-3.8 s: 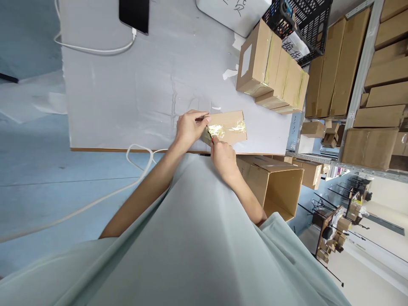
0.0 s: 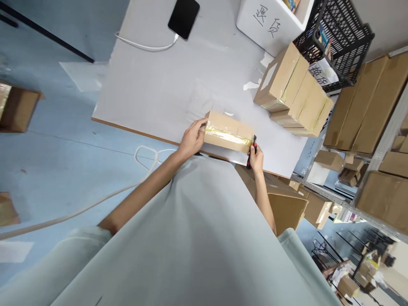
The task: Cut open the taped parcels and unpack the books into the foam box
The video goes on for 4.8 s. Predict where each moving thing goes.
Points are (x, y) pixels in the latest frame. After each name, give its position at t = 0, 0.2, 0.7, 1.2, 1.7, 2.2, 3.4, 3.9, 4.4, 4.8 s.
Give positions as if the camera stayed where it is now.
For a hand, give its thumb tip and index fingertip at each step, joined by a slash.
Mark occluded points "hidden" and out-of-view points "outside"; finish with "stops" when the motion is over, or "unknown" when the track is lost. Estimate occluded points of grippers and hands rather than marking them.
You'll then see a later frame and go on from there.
small taped cardboard box: (228, 134) (230, 134) (226, 133) (225, 133) (228, 133) (228, 134) (228, 135) (222, 132) (235, 128) (238, 135)
red and black utility knife: (252, 150) (257, 146) (223, 135) (222, 133) (229, 135) (264, 147) (265, 150) (255, 151) (264, 141) (257, 144)
left hand: (205, 129)/(209, 119) (208, 132)/(210, 118) (209, 133)/(214, 122) (209, 133)/(215, 122) (210, 133)/(212, 120) (210, 132)/(210, 122) (213, 130)/(211, 122) (205, 126)/(201, 118) unknown
right hand: (250, 145)/(247, 146) (255, 146)/(254, 143) (218, 134)/(218, 131) (218, 133)/(217, 131) (220, 132)/(215, 131) (256, 144)/(251, 145) (258, 147)/(252, 146) (256, 139)/(252, 143) (261, 139)/(256, 139) (257, 143)/(259, 138)

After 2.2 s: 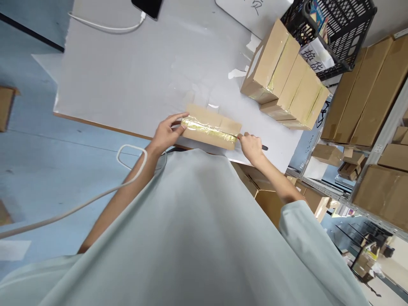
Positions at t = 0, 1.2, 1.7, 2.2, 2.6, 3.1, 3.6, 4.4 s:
small taped cardboard box: (210, 128) (211, 129) (203, 126) (216, 121) (218, 129) stops
red and black utility knife: (251, 142) (252, 145) (243, 146) (249, 135) (241, 139) (208, 133) (200, 128) (228, 154)
left hand: (188, 125)/(189, 115) (191, 124)/(189, 114) (181, 119)/(178, 110) unknown
right hand: (241, 139)/(238, 139) (244, 142)/(238, 141) (244, 134)/(240, 138) (245, 132)/(241, 132) (240, 137)/(244, 132) (204, 134)/(208, 125) (199, 133)/(203, 130) (225, 155)/(227, 147)

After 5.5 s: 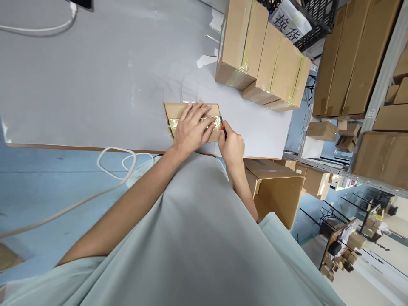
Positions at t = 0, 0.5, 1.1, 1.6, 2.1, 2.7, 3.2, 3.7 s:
small taped cardboard box: (193, 122) (193, 121) (194, 123) (194, 126) (195, 127) (200, 127) (179, 124) (177, 125)
red and black utility knife: (224, 131) (219, 126) hidden hidden hidden (236, 161) (239, 137) (236, 140)
left hand: (215, 126)/(219, 120) (216, 126)/(222, 119) (217, 130)/(225, 124) (216, 132)/(225, 129) (217, 133)/(224, 132) (215, 133)/(221, 128) (189, 129)/(191, 110) (156, 128)/(162, 113)
right hand: (223, 133)/(223, 121) (221, 132)/(223, 124) (223, 136)/(224, 130) (224, 141)/(224, 136) (224, 147)/(224, 140) (240, 150)/(242, 144) (237, 139)/(244, 133) (214, 123)/(207, 126)

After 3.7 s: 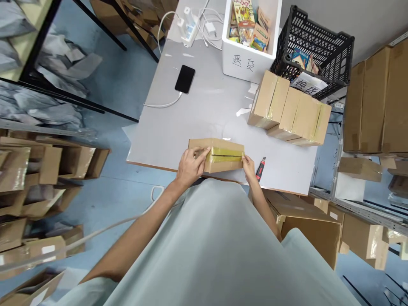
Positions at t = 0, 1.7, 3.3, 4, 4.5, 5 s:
small taped cardboard box: (217, 156) (223, 157) (228, 144) stops
small pink book: hidden (228, 155) (240, 135) (219, 29) (124, 8) (101, 31)
left hand: (204, 158)/(209, 148) (215, 172)/(217, 173) (236, 138)/(232, 139) (145, 17)/(195, 63) (59, 74)/(159, 88) (125, 131)/(149, 108)
right hand: (243, 154)/(237, 156) (234, 160)/(239, 146) unknown

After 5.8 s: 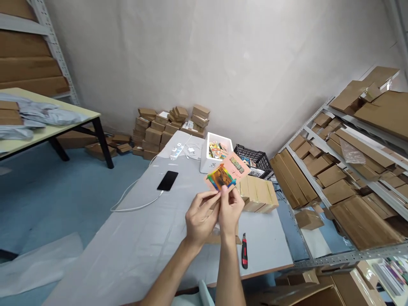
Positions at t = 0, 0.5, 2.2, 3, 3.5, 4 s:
small pink book: (228, 174) (225, 180) (226, 198) (220, 194) (215, 196) (195, 206)
left hand: (219, 198)/(221, 196) (209, 188)/(205, 184) (223, 210)/(225, 202) (201, 201)/(199, 192) (198, 195)/(200, 191) (214, 211)/(217, 218)

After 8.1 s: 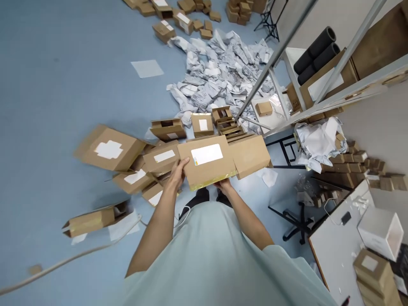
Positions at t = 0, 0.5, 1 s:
small taped cardboard box: (207, 162) (212, 159) (242, 181)
left hand: (190, 159)/(189, 157) (197, 157)/(187, 152) (272, 193)/(268, 196)
right hand: (218, 175)/(217, 176) (225, 181)/(224, 179) (264, 220)/(259, 217)

